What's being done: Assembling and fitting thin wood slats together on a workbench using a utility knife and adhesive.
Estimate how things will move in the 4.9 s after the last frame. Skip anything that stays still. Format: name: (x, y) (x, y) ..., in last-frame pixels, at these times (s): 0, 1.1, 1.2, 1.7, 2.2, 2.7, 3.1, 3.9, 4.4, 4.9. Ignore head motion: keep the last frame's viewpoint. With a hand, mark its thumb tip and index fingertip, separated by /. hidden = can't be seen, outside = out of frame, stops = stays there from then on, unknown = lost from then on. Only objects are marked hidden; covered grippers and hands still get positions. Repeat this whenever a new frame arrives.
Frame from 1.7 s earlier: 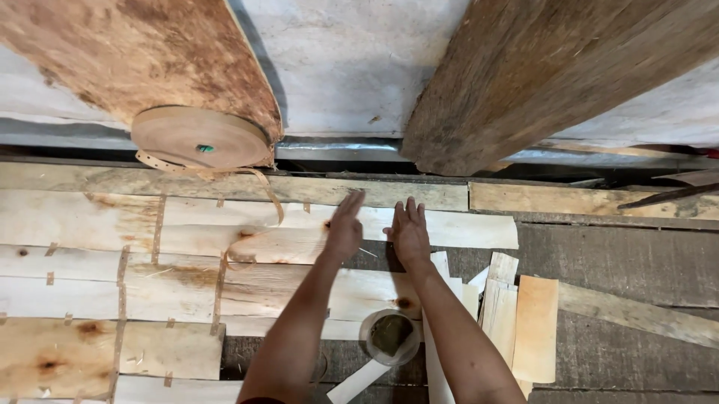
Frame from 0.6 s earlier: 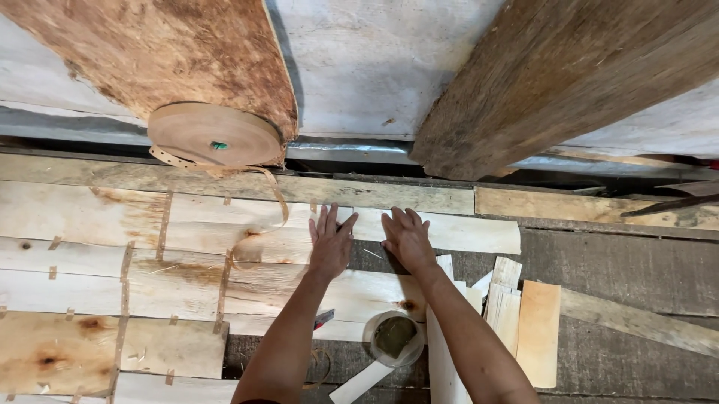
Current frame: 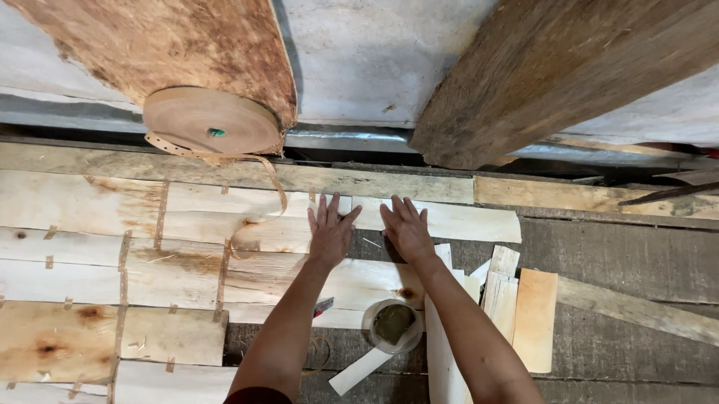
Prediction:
red utility knife: (322, 306) (322, 279) (326, 289) (406, 212) (402, 211) (403, 208) (408, 208) (404, 210) (388, 200) (376, 197)
pale wood slat with curled end: (438, 220) (436, 222) (436, 222) (436, 222) (441, 219) (444, 218) (451, 215) (448, 210) stops
left hand: (351, 227)/(360, 208) (329, 293)/(318, 287) (342, 274)/(328, 271) (384, 234)/(385, 206) (390, 240)/(391, 211) (391, 238)/(390, 211) (393, 236)/(391, 203) (394, 237)/(392, 210) (394, 238)/(392, 212) (395, 238)/(391, 217)
right hand: (385, 233)/(383, 208) (365, 284)/(362, 270) (358, 284)/(357, 267) (416, 224)/(415, 219) (416, 222)/(418, 205) (415, 217)/(411, 206) (418, 217)/(416, 208) (414, 222)/(414, 209) (402, 208)/(395, 193) (394, 206)/(381, 189)

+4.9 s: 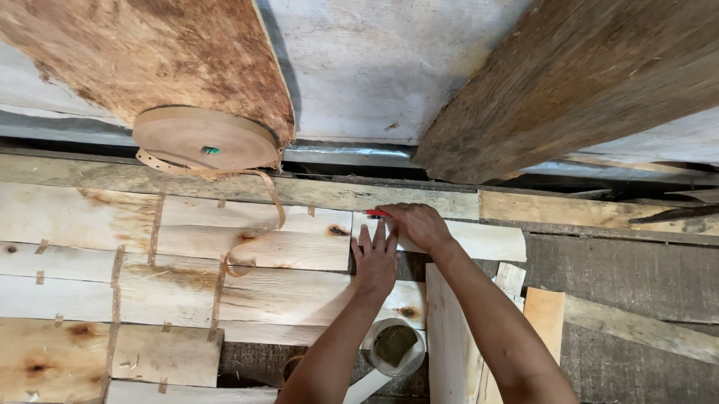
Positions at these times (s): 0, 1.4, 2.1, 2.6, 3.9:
red utility knife: (377, 213) (378, 213) (375, 212) (381, 212) (426, 213)
right hand: (396, 223)/(383, 205) (394, 221)/(378, 205) (396, 217)/(378, 204) (402, 222)/(389, 203) (446, 222)/(433, 206)

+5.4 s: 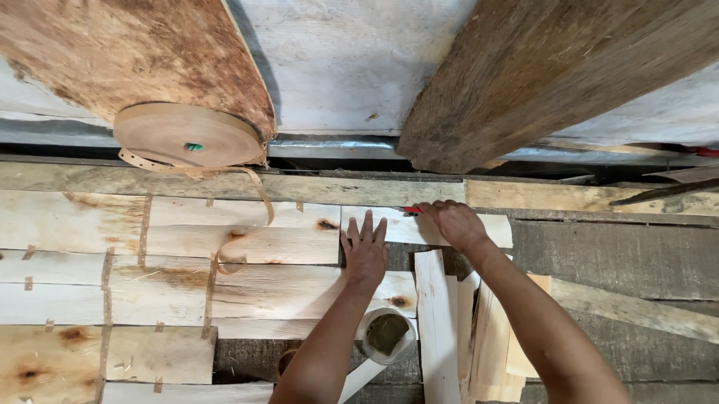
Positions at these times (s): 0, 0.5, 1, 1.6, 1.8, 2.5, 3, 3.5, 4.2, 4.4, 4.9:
red utility knife: (412, 210) (439, 212) (458, 213) (482, 215) (493, 215) (531, 222) (518, 216) (515, 221) (512, 221) (461, 224) (438, 217)
pale wood slat with curled end: (421, 228) (421, 228) (421, 228) (421, 228) (421, 228) (421, 228) (421, 228) (421, 228) (421, 228) (421, 228) (437, 223)
left hand: (386, 245)/(383, 218) (387, 245)/(383, 218) (388, 244)/(385, 217) (389, 243)/(386, 217) (389, 242)/(386, 217) (388, 241)/(386, 215) (388, 241)/(385, 212) (395, 232)/(387, 209) (400, 234)/(396, 206) stops
right hand: (446, 215)/(423, 199) (471, 218)/(449, 203) (486, 220)/(469, 205) (519, 223)/(493, 207) (529, 224)/(502, 207) (520, 230)/(529, 236) (506, 226)/(511, 225) (506, 229)/(511, 227) (508, 231)/(508, 228) (468, 229)/(462, 217) (448, 231)/(452, 205)

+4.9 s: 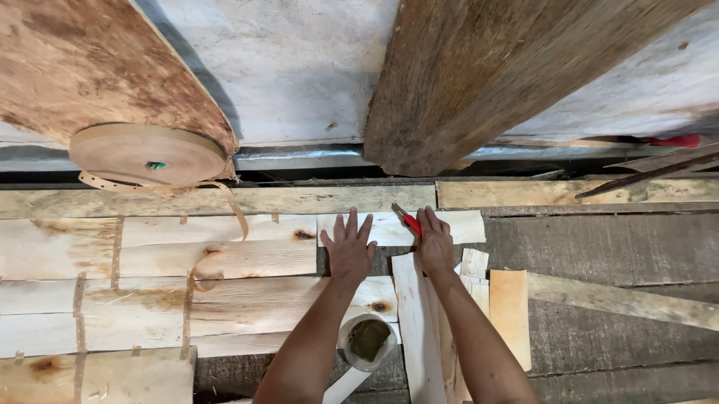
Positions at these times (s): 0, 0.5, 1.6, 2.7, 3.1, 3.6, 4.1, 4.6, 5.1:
red utility knife: (410, 222) (404, 220) (453, 221) (445, 290) (428, 308) (428, 310) (474, 303) (461, 324) (420, 328)
clear plastic cup of adhesive: (367, 341) (367, 341) (367, 341) (367, 341) (367, 335) (358, 348) (356, 394) (357, 401) (357, 401)
long wide white wood slat: (418, 333) (418, 333) (418, 333) (418, 333) (418, 333) (409, 340) (433, 326) (419, 313) (378, 288)
pile of wood slat offcuts: (497, 316) (497, 316) (497, 316) (497, 316) (497, 316) (497, 316) (497, 316) (497, 316) (471, 338)
left hand: (374, 243)/(369, 216) (370, 243)/(366, 216) (365, 243)/(365, 217) (369, 257)/(365, 241) (355, 308)/(353, 298) (336, 333)/(340, 327) (341, 366)/(338, 364) (337, 339)/(335, 326) (314, 325)/(315, 318)
right hand: (421, 235)/(423, 210) (415, 233)/(418, 209) (453, 236)/(459, 211) (439, 293)/(439, 298) (407, 320)/(428, 321) (412, 324)/(420, 324) (454, 309)/(451, 311) (446, 316)/(441, 320) (402, 347)/(430, 341)

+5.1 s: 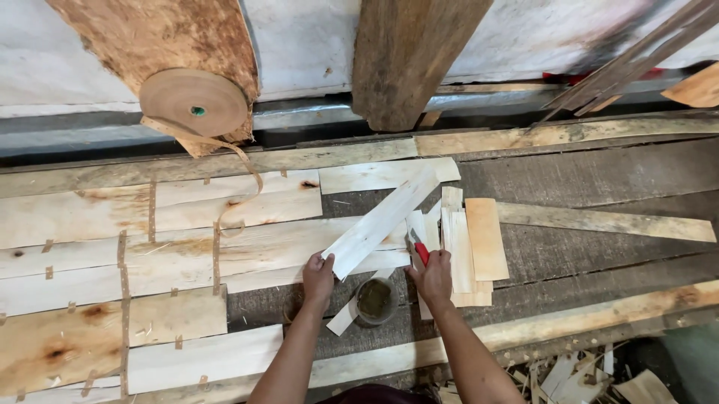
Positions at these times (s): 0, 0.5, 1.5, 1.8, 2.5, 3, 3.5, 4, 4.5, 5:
red utility knife: (420, 249) (448, 249) (413, 237) (411, 237) (436, 248) (474, 257) (480, 240) (427, 236) (443, 233) (448, 238)
clear plastic cup of adhesive: (374, 301) (374, 301) (374, 301) (374, 301) (385, 296) (400, 298) (372, 306) (369, 297) stops
long wide white wood slat: (382, 222) (396, 222) (391, 211) (388, 212) (390, 213) (390, 213) (390, 213) (385, 212) (403, 219) (407, 227)
narrow white wood strip: (383, 274) (383, 274) (417, 240) (410, 247) (439, 247) (467, 259) (481, 265) stops
pile of wood slat offcuts: (463, 252) (479, 251) (501, 249) stops
left hand: (332, 255)/(331, 252) (345, 251)/(344, 248) (337, 242)/(335, 240) (328, 239)/(326, 239) (373, 263)/(364, 255) (384, 283)/(384, 278) (360, 288)/(357, 284) (338, 260)/(330, 253) (331, 243)/(325, 232) (330, 245)/(332, 232)
right hand: (407, 266)/(430, 259) (438, 261)/(455, 255) (425, 242)/(411, 224) (423, 240)/(413, 230) (451, 252)/(441, 236) (488, 262)/(476, 250) (487, 254)/(482, 234) (429, 245)/(422, 229) (430, 233)/(423, 229) (432, 232)/(431, 235)

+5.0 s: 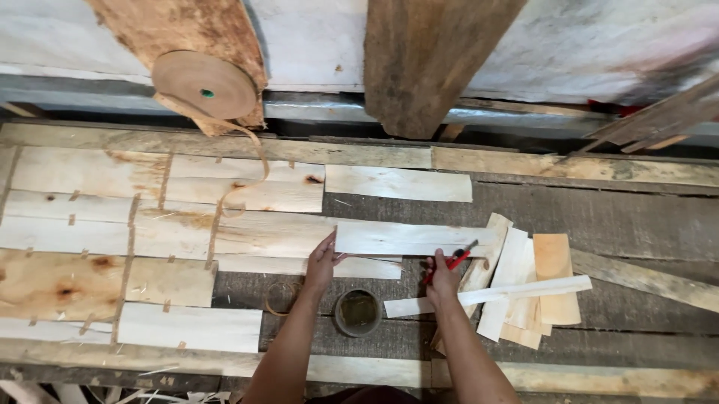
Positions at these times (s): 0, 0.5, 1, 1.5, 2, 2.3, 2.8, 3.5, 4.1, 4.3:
red utility knife: (456, 259) (437, 259) (466, 253) (466, 227) (467, 233) (466, 237) (455, 225) (452, 227) (450, 236) (451, 242)
long wide white wood slat: (413, 240) (395, 222) (373, 225) (383, 211) (378, 213) stops
left hand: (332, 244)/(337, 231) (355, 224)/(356, 225) (407, 193)/(411, 187) (430, 226)/(435, 206) (434, 235)/(439, 219) (417, 241)/(438, 220) (418, 241)/(440, 220) (425, 238)/(441, 219) stops
right hand: (439, 250)/(438, 253) (420, 257)/(420, 248) (454, 252)/(447, 248) (448, 230)/(447, 228) (462, 236)/(460, 233) (464, 244)/(469, 227) (454, 239)/(462, 219) (451, 242)/(462, 219) (450, 252)/(460, 228) (450, 258)/(461, 233)

